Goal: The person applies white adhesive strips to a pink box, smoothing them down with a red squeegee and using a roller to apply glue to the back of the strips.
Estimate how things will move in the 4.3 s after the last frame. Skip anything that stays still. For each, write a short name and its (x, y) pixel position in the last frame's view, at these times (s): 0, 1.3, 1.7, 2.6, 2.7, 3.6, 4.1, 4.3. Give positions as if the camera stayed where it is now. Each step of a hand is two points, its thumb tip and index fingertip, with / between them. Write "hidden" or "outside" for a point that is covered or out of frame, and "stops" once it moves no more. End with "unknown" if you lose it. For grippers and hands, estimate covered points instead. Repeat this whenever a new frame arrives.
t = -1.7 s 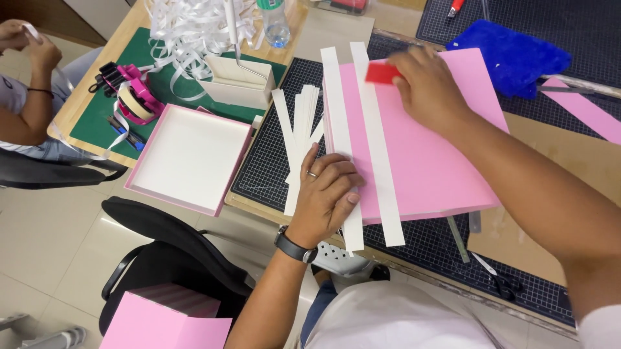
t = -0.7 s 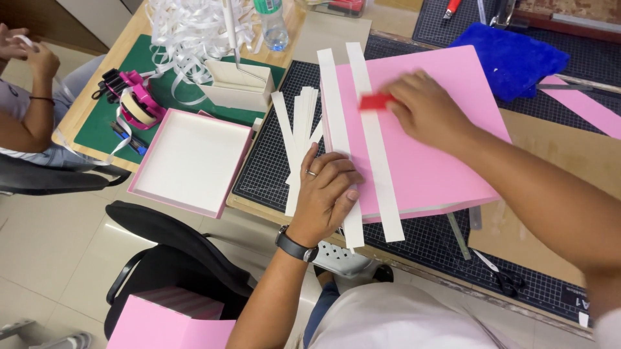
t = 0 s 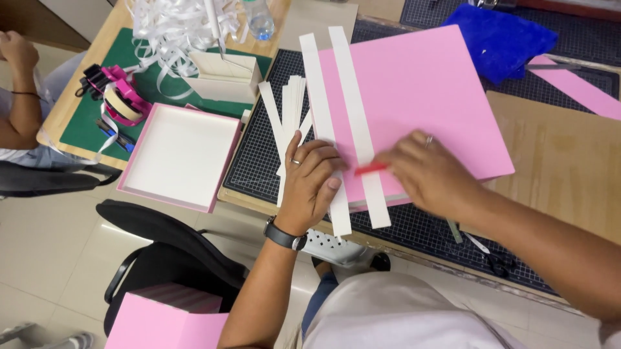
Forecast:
red squeegee: (372, 169) (454, 213) stops
metal ruler: hidden (467, 189) (492, 187) (402, 131) (398, 130) (383, 129) (377, 128) (377, 129)
left hand: (336, 180)/(346, 168) (379, 190)/(372, 169) (381, 200)/(371, 175) (354, 81)/(352, 62) (350, 65)/(348, 49) (364, 108)/(370, 84) (367, 113)/(367, 87) (366, 114)/(367, 87)
right hand: (394, 171)/(375, 169) (459, 194)/(480, 185) (496, 189)/(496, 188) (427, 205)/(427, 195) (418, 209)/(418, 192) (396, 217)/(405, 178) stops

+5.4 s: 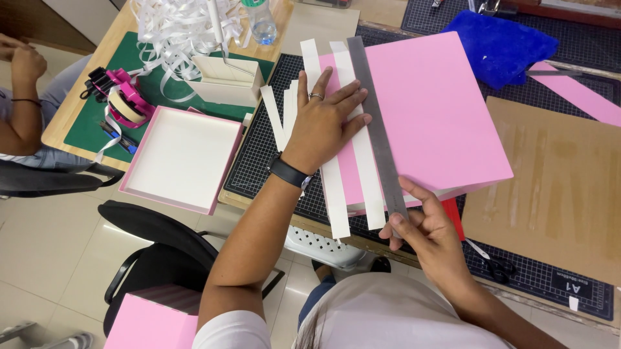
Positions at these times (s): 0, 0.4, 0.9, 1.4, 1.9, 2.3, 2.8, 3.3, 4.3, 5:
left hand: (369, 118)/(366, 92) (369, 119)/(365, 92) (369, 118)/(366, 93) (370, 119)/(366, 92) (369, 118)/(365, 91) (369, 119)/(365, 91) (369, 118)/(366, 94) (369, 119)/(365, 94) (280, 142)/(277, 133) (289, 176)/(274, 163)
right hand: (396, 217)/(400, 180) (396, 218)/(403, 179) (396, 219)/(404, 178) (395, 219)/(403, 178) (395, 219)/(402, 179) (393, 222)/(401, 178) (395, 221)/(402, 178) (396, 221)/(404, 177) (467, 217)/(473, 191) (502, 201)/(512, 184)

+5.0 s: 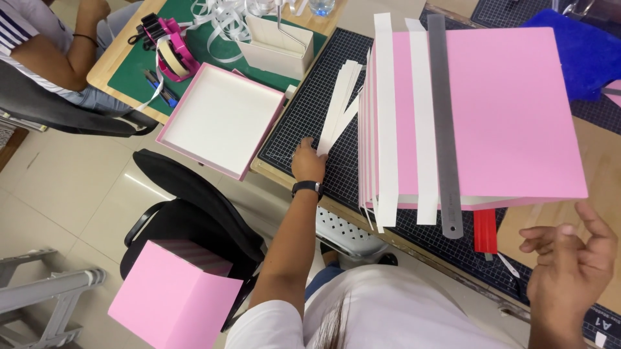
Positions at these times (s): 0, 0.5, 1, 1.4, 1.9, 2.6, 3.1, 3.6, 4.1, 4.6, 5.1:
white paper strip: hidden (325, 125) (319, 138) (313, 142) (317, 138) (320, 143) (334, 155) (328, 196) (365, 220) (388, 256) (460, 286)
left hand: (324, 156)/(312, 140) (319, 156)/(318, 155) (318, 157)/(316, 154) (308, 165)/(304, 150) (312, 183)/(317, 177) (323, 189)/(316, 156) (325, 202)/(298, 184) (333, 186)/(325, 176) (330, 140)/(334, 140) (307, 216)/(327, 226) (480, 303)/(487, 301)
right hand: (567, 221)/(581, 206) (536, 340)/(507, 316) (321, 205)/(325, 204) (314, 197)/(317, 189) (318, 198)/(323, 188) (322, 201)/(324, 208) (338, 215)/(338, 217) (337, 248)/(335, 248) (385, 296)/(384, 300) (440, 317)/(435, 309) (567, 322)/(565, 304)

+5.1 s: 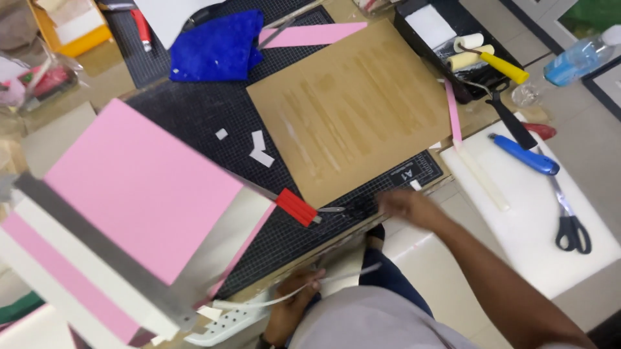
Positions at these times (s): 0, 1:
white paper strip: (296, 290) (355, 202)
left hand: (317, 284)/(323, 272) (368, 193)/(369, 189)
right hand: (384, 210)/(375, 198) (411, 87)/(425, 74)

